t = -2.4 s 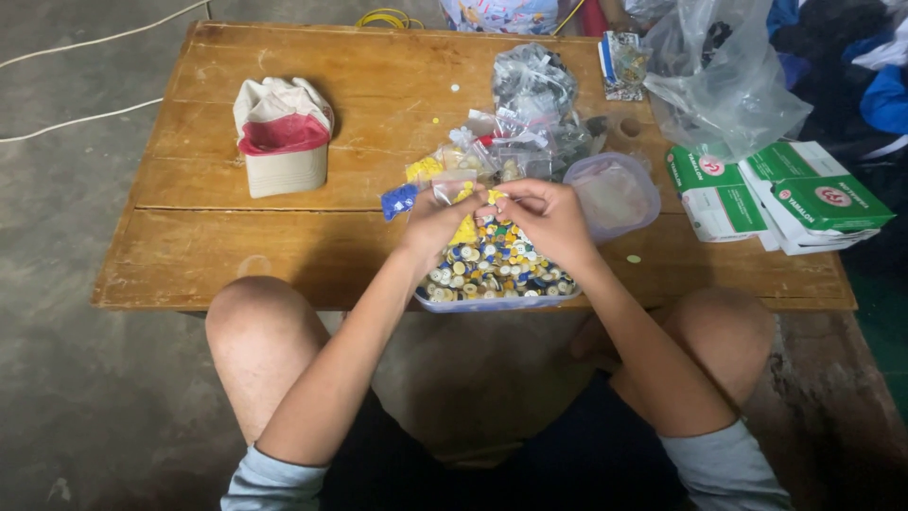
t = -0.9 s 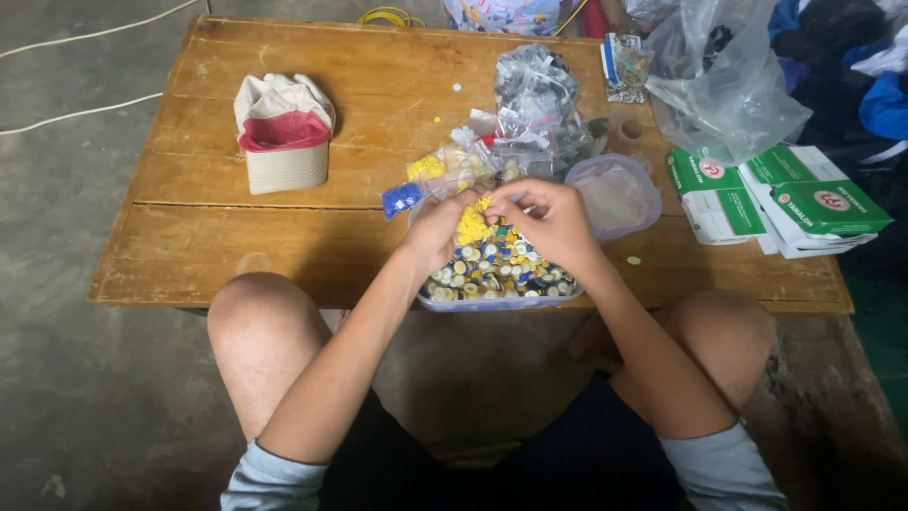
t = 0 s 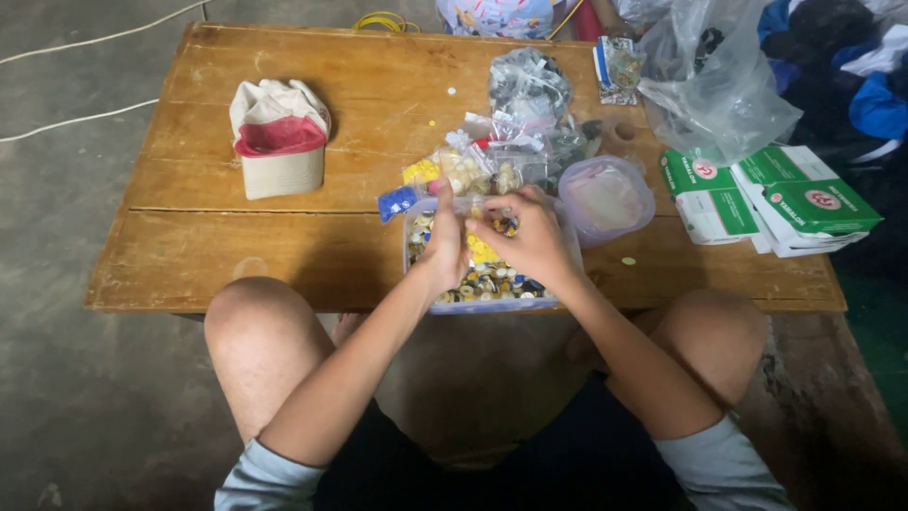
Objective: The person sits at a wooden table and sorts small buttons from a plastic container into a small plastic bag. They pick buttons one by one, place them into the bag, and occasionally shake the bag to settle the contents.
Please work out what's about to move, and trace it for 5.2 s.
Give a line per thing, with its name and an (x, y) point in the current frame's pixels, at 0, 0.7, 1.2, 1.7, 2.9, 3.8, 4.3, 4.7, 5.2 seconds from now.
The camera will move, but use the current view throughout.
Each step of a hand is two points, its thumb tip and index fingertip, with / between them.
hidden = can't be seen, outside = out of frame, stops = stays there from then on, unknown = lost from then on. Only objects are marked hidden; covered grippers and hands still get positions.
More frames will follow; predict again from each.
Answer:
small clear plastic bag of yellow buttons: (481, 243) (524, 199) (489, 207) (492, 214) (504, 215) (497, 212) (473, 216) (434, 194) (467, 214)
left hand: (441, 160)/(483, 191) (409, 162)/(444, 183) (417, 152)/(458, 165) (416, 151)/(462, 157) (488, 194)/(489, 125) (475, 186)/(492, 192) (488, 238)/(480, 220) (459, 210)/(441, 187) (491, 238)/(476, 220)
right hand: (470, 221)/(488, 205) (540, 170)/(512, 173) (473, 206)/(477, 188) (465, 219)/(481, 192) (483, 208)/(487, 181) (500, 186)/(497, 158) (492, 195)/(490, 174) (488, 215)/(494, 196) (478, 247)/(489, 235)

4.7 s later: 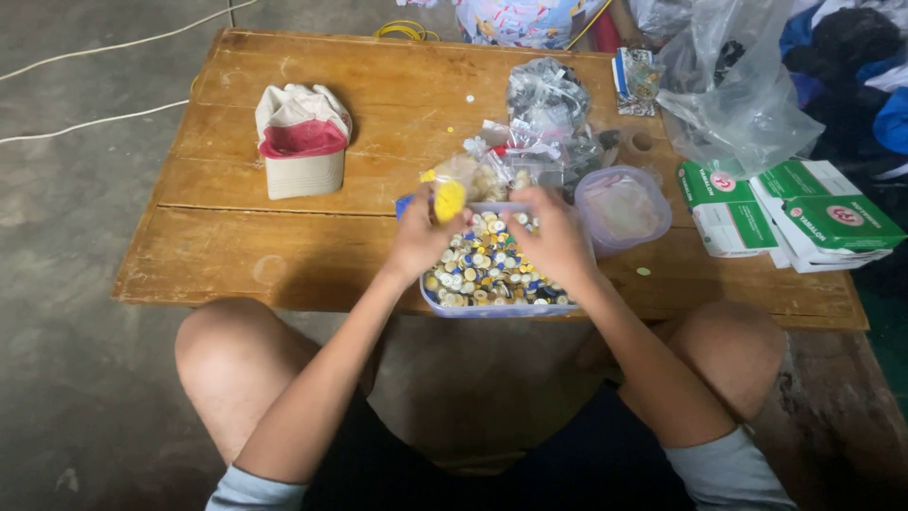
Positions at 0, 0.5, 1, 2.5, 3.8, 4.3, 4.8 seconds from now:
small clear plastic bag of yellow buttons: (450, 197) (481, 218) (462, 202) (475, 192) stops
left hand: (474, 213)/(456, 191) (505, 242)/(490, 224) (487, 209)/(479, 208) (491, 202)/(485, 200) (492, 217)/(492, 216) (491, 208)/(492, 209) (499, 213)/(494, 218)
right hand: (503, 219)/(508, 201) (491, 251)/(502, 239) (491, 228)/(489, 215) (512, 231)/(504, 218) (499, 250)/(495, 246) (505, 262)/(513, 263) (512, 278)/(512, 277)

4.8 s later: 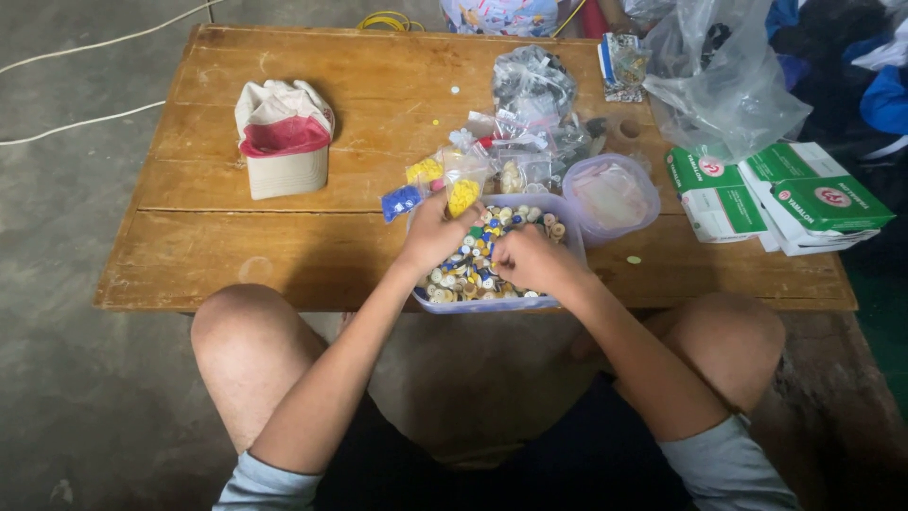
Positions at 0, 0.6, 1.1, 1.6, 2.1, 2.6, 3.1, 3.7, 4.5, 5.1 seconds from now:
small clear plastic bag of yellow buttons: (463, 192) (464, 193) (467, 198) (479, 209) (481, 217) (481, 217) (481, 215) (462, 205) (465, 216) (482, 219)
left hand: (487, 208)/(483, 213) (483, 208)/(472, 199) (482, 209)/(473, 213) (497, 227)/(479, 201) (492, 234)/(483, 211) (494, 236)/(486, 216) (495, 232)/(482, 206) (485, 226)/(463, 233) (485, 234)/(465, 222) (501, 234)/(482, 213)
right hand: (504, 272)/(503, 272) (497, 273)/(492, 272) (500, 268)/(497, 272) (513, 202)/(509, 187) (507, 206)/(494, 197) (505, 207)/(490, 200) (511, 202)/(495, 195) (499, 245)/(492, 230) (490, 236)/(496, 239) (494, 208)/(490, 204)

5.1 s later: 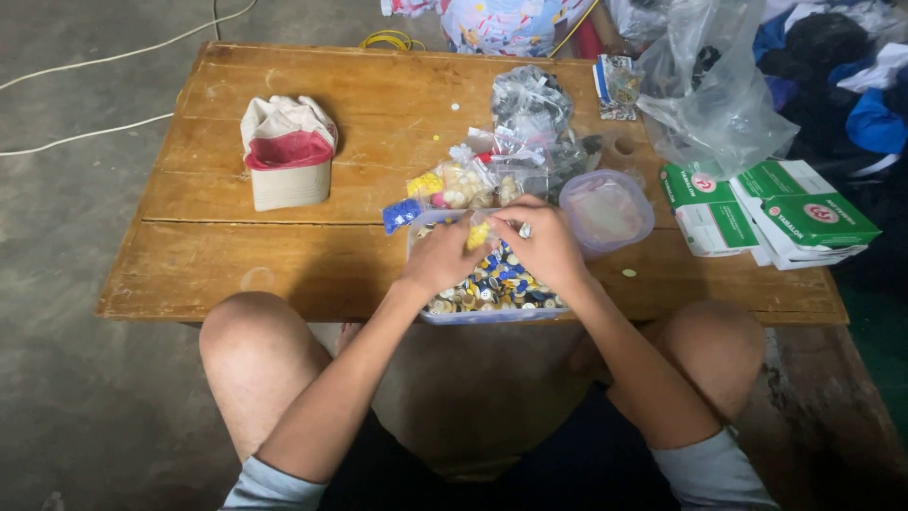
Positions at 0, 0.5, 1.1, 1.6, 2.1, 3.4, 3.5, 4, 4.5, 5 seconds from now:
small clear plastic bag of yellow buttons: (480, 231) (455, 239) (479, 236) (482, 234) (478, 228) (475, 236) (473, 234) (400, 257) (397, 254) (428, 151)
left hand: (498, 246)/(479, 225) (477, 264)/(457, 265) (491, 264)/(478, 254) (500, 258)/(480, 224) (502, 242)/(478, 209) (490, 256)/(476, 243) (492, 256)/(477, 244) (431, 253)/(410, 249) (417, 241)/(404, 235) (453, 143)/(432, 131)
right hand: (491, 221)/(487, 217) (536, 261)/(536, 261) (500, 254)/(498, 251) (500, 217)/(508, 211) (504, 217)/(512, 206) (504, 256)/(499, 250) (503, 256)/(497, 251) (505, 276)/(501, 264) (507, 271)/(503, 264) (452, 252)/(447, 247)

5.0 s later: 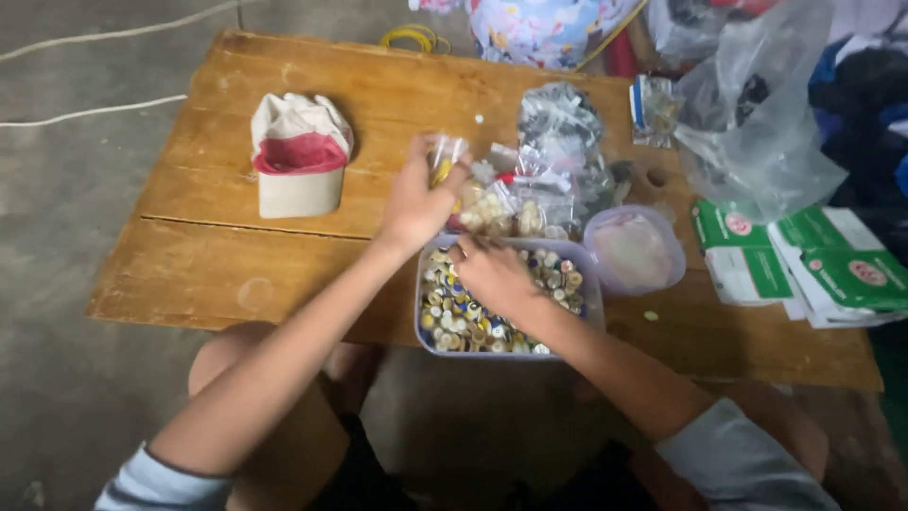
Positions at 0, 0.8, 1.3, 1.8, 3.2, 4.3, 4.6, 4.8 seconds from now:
small clear plastic bag of yellow buttons: (445, 162) (470, 196) (480, 212) (465, 183) (470, 168) stops
left hand: (472, 157)/(451, 141) (486, 211)/(491, 186) (494, 227)/(502, 206) (485, 192)/(481, 188) (477, 182)/(476, 178) (481, 177)/(471, 175) (481, 176)/(475, 183) (477, 175)/(473, 182)
right hand: (461, 260)/(457, 255) (508, 211)/(498, 203) (503, 209)/(489, 204) (518, 257)/(517, 246) (469, 279)/(464, 245) (464, 263)/(461, 249) (474, 255)/(464, 251) (474, 254)/(464, 252)

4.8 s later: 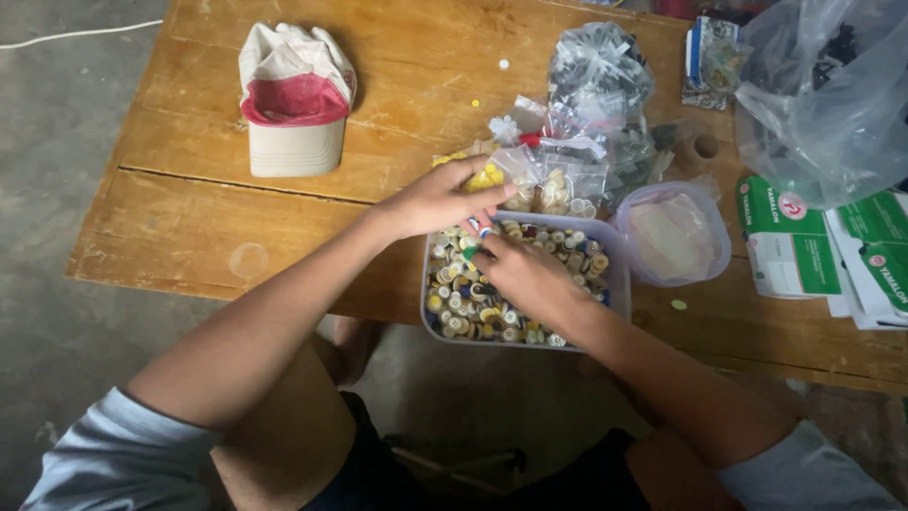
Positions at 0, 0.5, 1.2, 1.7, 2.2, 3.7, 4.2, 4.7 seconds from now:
left hand: (512, 191)/(503, 194) (515, 184)/(508, 191) (507, 167)/(508, 185) (508, 165)/(507, 181) (508, 162)/(510, 176) (514, 171)/(501, 193) (509, 179)/(508, 187) (507, 186)/(500, 172)
right hand: (493, 268)/(482, 265) (493, 248)/(486, 245) (490, 258)/(481, 249) (510, 237)/(502, 234) (479, 271)/(472, 273) (493, 261)/(491, 267) (502, 277)/(502, 281) (504, 276)/(498, 280)

